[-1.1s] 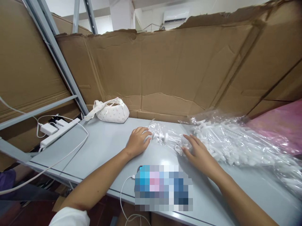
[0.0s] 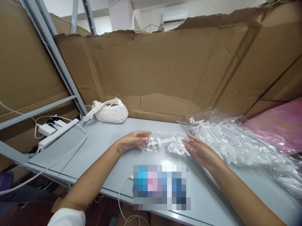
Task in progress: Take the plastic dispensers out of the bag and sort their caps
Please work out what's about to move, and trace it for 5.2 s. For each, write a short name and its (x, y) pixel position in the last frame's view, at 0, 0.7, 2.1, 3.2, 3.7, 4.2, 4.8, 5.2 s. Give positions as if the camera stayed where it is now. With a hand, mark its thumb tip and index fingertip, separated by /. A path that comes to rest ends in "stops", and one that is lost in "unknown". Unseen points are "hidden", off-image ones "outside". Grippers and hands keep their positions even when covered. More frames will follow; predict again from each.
small clear plastic bag: (165, 142) (166, 139) (169, 140) (175, 127) (177, 132) stops
clear and white syringe dispenser: (163, 141) (166, 138) (156, 141) (138, 125) (136, 131) (134, 135) stops
round white cap: hidden hidden hidden (135, 136) (142, 139) (143, 136) (151, 151) (149, 160)
bunch of white nozzle caps: (177, 148) (180, 146) (184, 145) (198, 137) (197, 140) stops
left hand: (148, 140)/(151, 135) (152, 144)/(152, 129) (150, 149)/(151, 141) (139, 127)/(142, 124) (141, 133)/(137, 130) (144, 137)/(144, 135) (156, 157)/(155, 156) (150, 134)/(150, 130)
right hand: (187, 139)/(186, 135) (184, 140)/(182, 136) (187, 140)/(182, 132) (204, 131)/(198, 125) (200, 132)/(196, 127) (202, 132)/(198, 126) (202, 131)/(198, 127) (200, 133)/(195, 127)

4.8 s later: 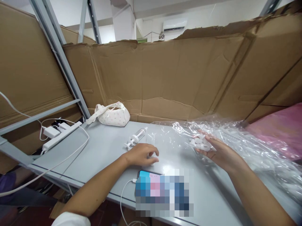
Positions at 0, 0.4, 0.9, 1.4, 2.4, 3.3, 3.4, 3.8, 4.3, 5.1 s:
small clear plastic bag: (179, 135) (180, 136) (180, 135) (179, 131) (184, 129) (196, 124) (197, 123) (195, 124) (204, 124) (169, 180)
round white cap: (153, 154) (151, 163) stops
bunch of white nozzle caps: (201, 143) (199, 144) (191, 139) (165, 145) (162, 152) (160, 155) (160, 155) (160, 158) stops
left hand: (158, 161)/(157, 159) (151, 137)/(152, 134) (154, 142)/(151, 143) (153, 142)/(150, 143) (155, 154)/(160, 149) (156, 153)/(162, 151) (156, 153)/(162, 148) (159, 156)/(165, 152) (158, 148)/(162, 147) (156, 140)/(157, 141)
right hand: (204, 136)/(199, 131) (201, 137)/(196, 131) (200, 138)/(195, 129) (189, 144)/(185, 134) (195, 138)/(191, 133) (203, 136)/(196, 130) (204, 136)/(197, 130) (201, 137)/(194, 131) (215, 132)/(211, 128) (177, 161)/(167, 159)

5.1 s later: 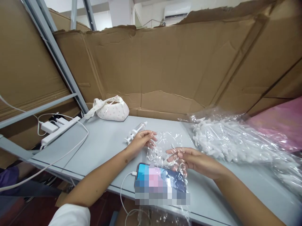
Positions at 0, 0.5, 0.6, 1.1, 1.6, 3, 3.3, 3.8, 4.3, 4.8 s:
small clear plastic bag: (168, 173) (166, 178) (166, 179) (164, 178) (169, 187) (167, 178) (169, 175) (167, 173) (170, 132) (176, 125)
left hand: (155, 134)/(157, 135) (158, 138)/(155, 142) (158, 137)/(154, 141) (155, 140)/(155, 142) (165, 153)/(165, 155) (153, 137)/(149, 141) (152, 134)/(146, 139) (153, 136)/(150, 144) (155, 138)/(151, 146) (157, 138)/(156, 145)
right hand: (176, 154)/(166, 152) (179, 141)/(178, 146) (179, 141)/(178, 145) (178, 144)/(175, 143) (168, 154)/(168, 155) (179, 143)/(177, 145) (183, 140)/(183, 143) (182, 142)/(180, 144) (188, 139)/(182, 138) (190, 136)/(185, 136)

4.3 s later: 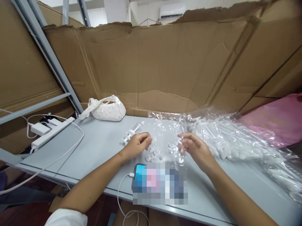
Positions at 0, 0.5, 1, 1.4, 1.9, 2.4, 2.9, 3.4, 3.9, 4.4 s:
small clear plastic bag: (167, 132) (173, 125) (170, 125) (169, 122) (177, 119) (174, 115) (167, 118) (171, 123) (170, 122) (169, 128)
left hand: (152, 139)/(149, 146) (154, 138)/(153, 145) (153, 137)/(153, 140) (153, 137)/(153, 140) (149, 140)/(151, 133) (159, 150)/(165, 144) (159, 144)/(164, 142) (155, 138)/(150, 123) (156, 137)/(152, 126) (158, 141)/(158, 137)
right hand: (185, 138)/(179, 138) (187, 135)/(182, 136) (180, 139)/(177, 142) (174, 142)/(174, 149) (181, 138)/(180, 143) (187, 135)/(176, 136) (175, 143)/(169, 135) (177, 143)/(172, 135) stops

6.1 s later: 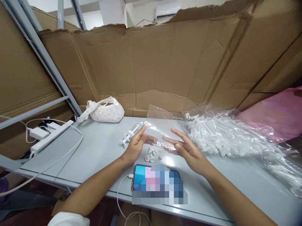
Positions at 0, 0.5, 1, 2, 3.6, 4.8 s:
small clear plastic bag: (159, 127) (131, 112) (129, 127) (125, 133) stops
clear and white syringe dispenser: (131, 134) (131, 134) (131, 134) (127, 128) hidden (180, 163)
left hand: (150, 134)/(148, 123) (118, 122)/(115, 115) (144, 139)/(143, 132) (129, 133)/(123, 128) unknown
right hand: (177, 144)/(171, 130) (179, 143)/(177, 127) (176, 145)/(170, 133) (175, 148)/(167, 139) (178, 147)/(168, 140) (172, 154)/(171, 141)

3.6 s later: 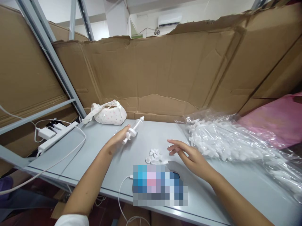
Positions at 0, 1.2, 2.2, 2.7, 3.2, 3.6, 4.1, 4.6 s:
clear and white syringe dispenser: hidden (175, 157) (175, 145) (179, 147) (173, 146) stops
right hand: (178, 149)/(168, 142) (172, 156)/(171, 143) (174, 152)/(172, 145) (181, 161)/(176, 143) (174, 152)/(173, 144) (173, 157)/(173, 144) (174, 155)/(173, 143) (175, 155)/(174, 143)

